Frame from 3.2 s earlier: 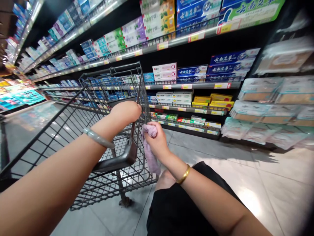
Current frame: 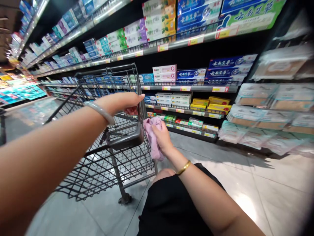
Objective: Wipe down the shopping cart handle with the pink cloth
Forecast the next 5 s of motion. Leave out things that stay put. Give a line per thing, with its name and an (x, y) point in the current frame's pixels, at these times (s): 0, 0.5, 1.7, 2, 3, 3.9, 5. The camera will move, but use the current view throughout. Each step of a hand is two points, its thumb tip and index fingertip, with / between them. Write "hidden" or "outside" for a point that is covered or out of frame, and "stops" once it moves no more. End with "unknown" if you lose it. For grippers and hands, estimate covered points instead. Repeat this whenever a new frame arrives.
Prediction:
pink cloth: (153, 136) (152, 141) (166, 126) (168, 125) (171, 123) (172, 127) (173, 117)
dark wire shopping cart: (103, 131) (104, 126) (107, 124) (112, 120) (119, 120) (117, 119) (114, 119)
left hand: (146, 93)/(136, 107) (127, 142)/(118, 147) (157, 120)/(142, 125) (162, 115)/(146, 120) (169, 104)/(156, 109) (166, 103)/(157, 109) (166, 103)/(157, 109)
right hand: (152, 125)/(154, 121) (149, 131)/(151, 126) (165, 119)/(168, 113) (169, 119)/(170, 114) (174, 118)/(176, 112) (177, 115)/(180, 109) (179, 108)/(185, 104)

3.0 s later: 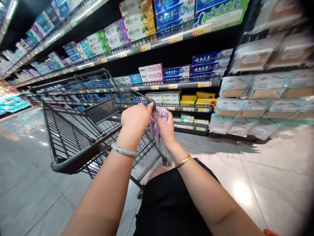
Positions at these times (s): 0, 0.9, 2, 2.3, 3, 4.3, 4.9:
pink cloth: (157, 122) (159, 125) (159, 116) (158, 114) (158, 118) (159, 129) (157, 119)
dark wire shopping cart: (101, 125) (98, 124) (95, 125) stops
right hand: (159, 117)/(161, 111) (162, 114)/(164, 108) (163, 107)/(169, 102) (146, 122)/(160, 103) (158, 116)/(160, 114) (161, 126)/(161, 120) (157, 124)/(156, 114)

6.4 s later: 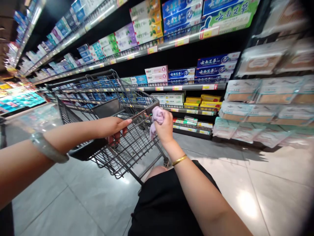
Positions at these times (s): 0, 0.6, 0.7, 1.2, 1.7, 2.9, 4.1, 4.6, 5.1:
pink cloth: (156, 119) (152, 115) (161, 112) (164, 114) (162, 111) (167, 117) stops
dark wire shopping cart: (109, 125) (110, 119) (109, 118) (111, 109) (121, 106) (120, 109) stops
left hand: (131, 121)/(125, 135) (146, 112)/(142, 124) (148, 111)/(145, 124) (153, 109)/(148, 118) (160, 102)/(153, 111) (162, 98)/(156, 107) stops
right hand: (155, 123)/(155, 113) (156, 117)/(156, 108) (162, 113)/(164, 104) (166, 112)/(169, 103) (165, 112)/(164, 100) (169, 117)/(169, 109) stops

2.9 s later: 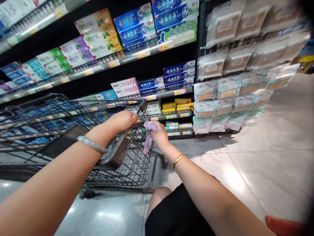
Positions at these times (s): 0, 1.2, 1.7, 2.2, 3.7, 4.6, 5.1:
pink cloth: (149, 133) (147, 132) (147, 133) (149, 133) (149, 134) (145, 131) (143, 130)

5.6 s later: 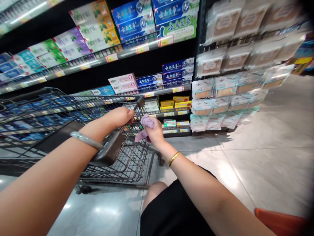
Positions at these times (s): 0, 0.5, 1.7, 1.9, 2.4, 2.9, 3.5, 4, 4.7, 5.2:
pink cloth: (145, 126) (134, 130) (140, 131) (134, 132) (138, 131) (128, 136) (133, 133) (126, 137) (136, 137) (139, 138)
dark wire shopping cart: (78, 138) (79, 137) (79, 138) (79, 138) (78, 137) (78, 135) (78, 132) (73, 133) (63, 140) (59, 152)
right hand: (142, 127)/(142, 121) (137, 131)/(134, 122) (138, 130)/(137, 123) (136, 132)/(134, 123) (137, 132)/(134, 123) (127, 139)/(124, 128) (129, 138)/(126, 127) (129, 139)/(125, 129) (137, 139)/(133, 130) (140, 138)/(136, 130)

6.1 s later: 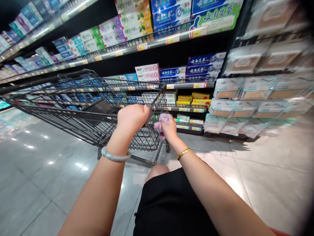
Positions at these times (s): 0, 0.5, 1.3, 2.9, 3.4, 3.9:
pink cloth: (162, 123) (163, 120) (187, 115) (189, 116) (192, 108) (189, 117)
dark wire shopping cart: (98, 115) (103, 112) (112, 113) (119, 113) stops
left hand: (144, 107)/(140, 114) (148, 106)/(146, 112) (191, 106)/(173, 112) (187, 100)/(172, 109) (183, 103)/(175, 102) (179, 104)/(178, 99)
right hand: (160, 120)/(161, 114) (162, 121)/(163, 114) (187, 110)/(188, 104) (188, 110)/(191, 105) (189, 107)/(193, 102) (185, 119)/(188, 104)

